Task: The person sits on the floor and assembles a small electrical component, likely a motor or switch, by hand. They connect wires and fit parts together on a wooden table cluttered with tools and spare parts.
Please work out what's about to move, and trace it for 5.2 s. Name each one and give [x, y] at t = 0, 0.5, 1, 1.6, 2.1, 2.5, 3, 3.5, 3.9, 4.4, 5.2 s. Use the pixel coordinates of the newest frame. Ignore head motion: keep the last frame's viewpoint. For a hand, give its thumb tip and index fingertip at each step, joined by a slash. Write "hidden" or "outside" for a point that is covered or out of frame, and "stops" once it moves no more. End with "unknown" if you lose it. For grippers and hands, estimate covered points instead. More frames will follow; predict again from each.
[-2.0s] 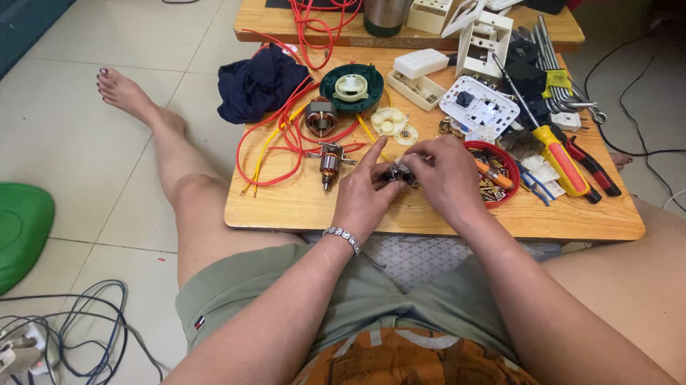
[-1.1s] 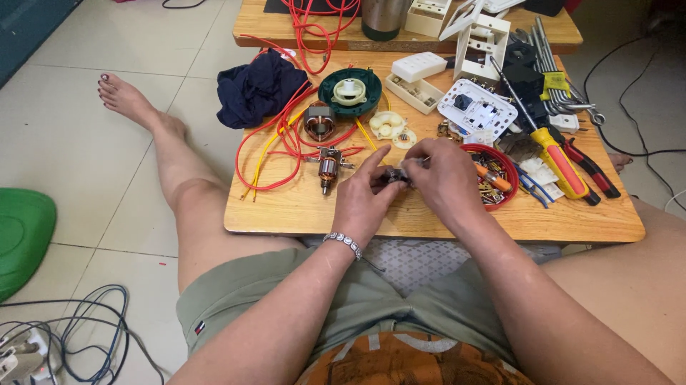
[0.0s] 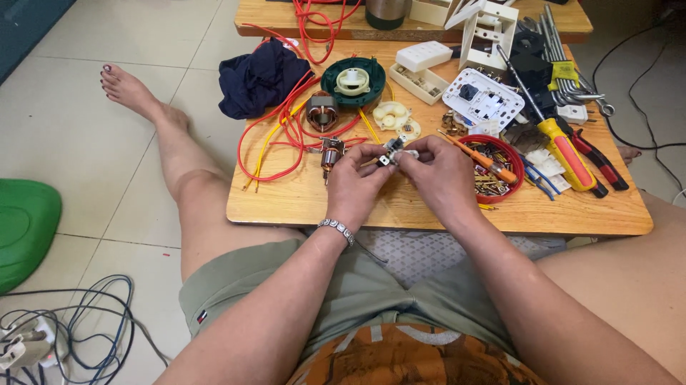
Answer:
small metal motor bracket with black brush holders: [390, 152] [393, 152] [396, 151] [398, 154] [400, 152] [397, 163] [390, 149] [387, 152] [379, 151] [376, 147] [377, 157]
crumpled white wipe: [406, 156] [413, 153] [410, 173] [411, 169] [415, 176] [410, 160] [404, 140] [399, 142] [379, 141] [388, 158] [378, 148]
left hand: [396, 171]/[387, 152] [400, 172]/[388, 155] [403, 173]/[390, 157] [408, 176]/[393, 161] [412, 178]/[394, 157] [411, 185]/[393, 142] [393, 159]/[375, 125] [374, 149]/[378, 132] [369, 148]/[376, 132] [357, 144]/[365, 129] [371, 146]/[379, 134]
right hand: [400, 159]/[407, 153] [407, 159]/[409, 151] [399, 161]/[399, 165] [405, 159]/[406, 163] [400, 166]/[402, 174] [408, 170]/[407, 178] [413, 137]/[414, 127] [395, 146]/[400, 135] [385, 150]/[385, 138] [380, 160]/[383, 153] [386, 149]/[383, 145]

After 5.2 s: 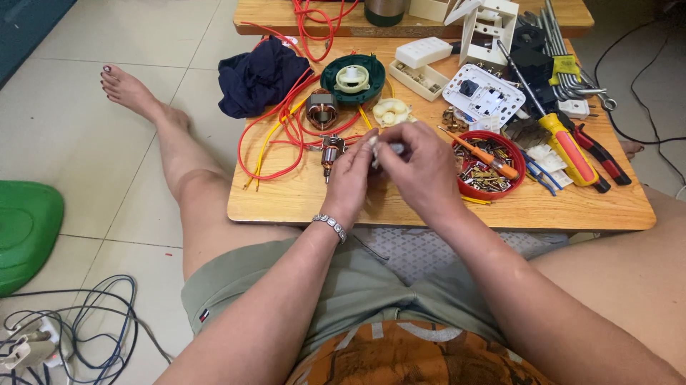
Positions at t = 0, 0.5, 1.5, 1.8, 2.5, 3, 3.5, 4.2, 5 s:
small metal motor bracket with black brush holders: [375, 153] [395, 154] [381, 141] [391, 146] [394, 147] [386, 143] stops
crumpled white wipe: [375, 143] [400, 134] [388, 143] [399, 138] [404, 138] [396, 146] [397, 144] [390, 151] [396, 146]
left hand: [368, 141]/[378, 129] [385, 155]/[391, 136] [382, 155]/[367, 127] [392, 162]/[377, 131] [395, 165]/[380, 132] [391, 159]/[372, 129] [392, 163]/[376, 130] [385, 156]/[365, 129] [391, 159]/[373, 129]
right hand: [384, 144]/[381, 140] [410, 132]/[403, 121] [393, 150]/[395, 142] [402, 141]/[403, 138] [405, 139]/[404, 139] [398, 146]/[399, 139] [397, 140]/[399, 137] [393, 155]/[394, 147] [398, 147]/[402, 142]

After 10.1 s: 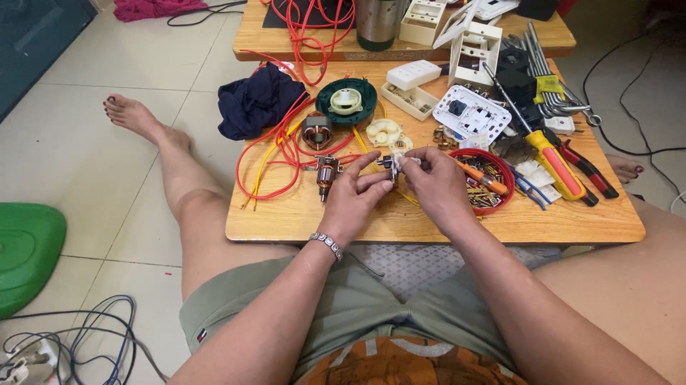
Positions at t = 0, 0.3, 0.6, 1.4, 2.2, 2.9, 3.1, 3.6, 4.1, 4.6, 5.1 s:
small metal motor bracket with black brush holders: [390, 166] [381, 164] [382, 164] [377, 161] [380, 163] [380, 161] [384, 161] [367, 155] [387, 155] [394, 152] [394, 152]
crumpled white wipe: [401, 160] [393, 174] [392, 166] [387, 169] [391, 171] [390, 173] [392, 164] [408, 155] [418, 152] [422, 154] [414, 150]
left hand: [390, 187]/[377, 152] [380, 177]/[364, 149] [386, 180]/[370, 150] [379, 174]/[362, 147] [378, 172]/[362, 146] [378, 173]/[365, 146] [384, 178]/[371, 147] [358, 162]/[359, 141] [383, 174]/[390, 137] [379, 170]/[384, 136] [342, 188]/[319, 167]
right hand: [403, 163]/[406, 161] [397, 178]/[397, 177] [395, 166]/[395, 166] [392, 175]/[394, 170] [397, 174]/[398, 172] [396, 174]/[397, 173] [396, 162]/[396, 161] [412, 154]/[414, 153] [419, 151]/[422, 148] [424, 152]/[427, 148] [416, 154]/[416, 148]

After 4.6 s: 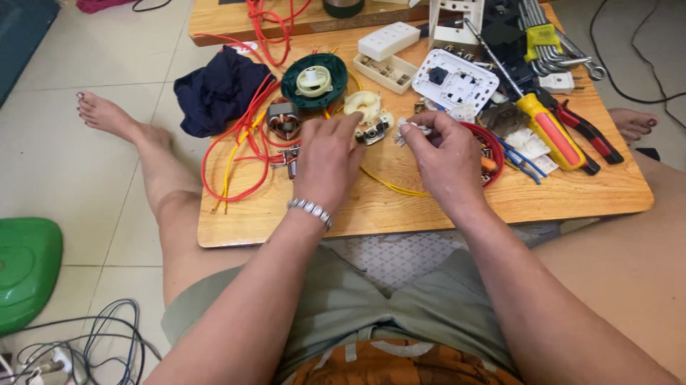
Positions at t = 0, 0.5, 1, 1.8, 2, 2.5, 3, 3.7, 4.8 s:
crumpled white wipe: [404, 132] [393, 129] [398, 133] [395, 132] [378, 137] [382, 150] [404, 149] [373, 146] [386, 131]
copper-wound motor rotor with metal bracket: [292, 164] [299, 162] [332, 159] [342, 156] [351, 161] [352, 165] [361, 164] [349, 169] [353, 169]
left hand: [360, 153]/[362, 115] [322, 175]/[295, 155] [331, 153]/[339, 140] [350, 151]/[344, 125] [361, 156]/[354, 129] [373, 167]/[359, 135] [390, 165]/[363, 132] [373, 169]/[357, 134] [377, 168]/[362, 134]
right hand: [406, 130]/[409, 125] [396, 133]/[396, 126] [403, 131]/[407, 116] [399, 135]/[403, 120] [382, 144]/[387, 131] [389, 154]/[385, 150] [403, 143]/[404, 143] [378, 145]/[379, 138] [383, 134]/[387, 126]

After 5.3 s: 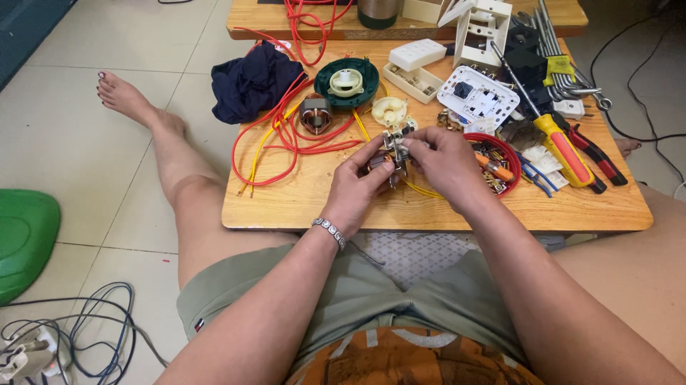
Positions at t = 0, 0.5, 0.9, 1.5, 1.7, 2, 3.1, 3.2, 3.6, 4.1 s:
crumpled white wipe: [404, 145] [416, 153] [411, 140] [412, 147] [407, 155] [403, 160] [404, 145] stops
left hand: [392, 166]/[381, 135] [384, 158]/[369, 131] [397, 167]/[385, 134] [403, 174]/[391, 139] [391, 161]/[378, 132] [387, 160]/[371, 131] [394, 169]/[386, 141] [400, 166]/[392, 140] [412, 178]/[396, 143] [401, 177]/[395, 137]
right hand: [409, 146]/[404, 143] [406, 156]/[406, 154] [410, 139]/[409, 137] [414, 147]/[410, 145] [416, 151]/[411, 152] [408, 157]/[407, 159] [405, 144]/[404, 135] [406, 143]/[406, 136] [407, 144]/[405, 144] [400, 146]/[400, 142]

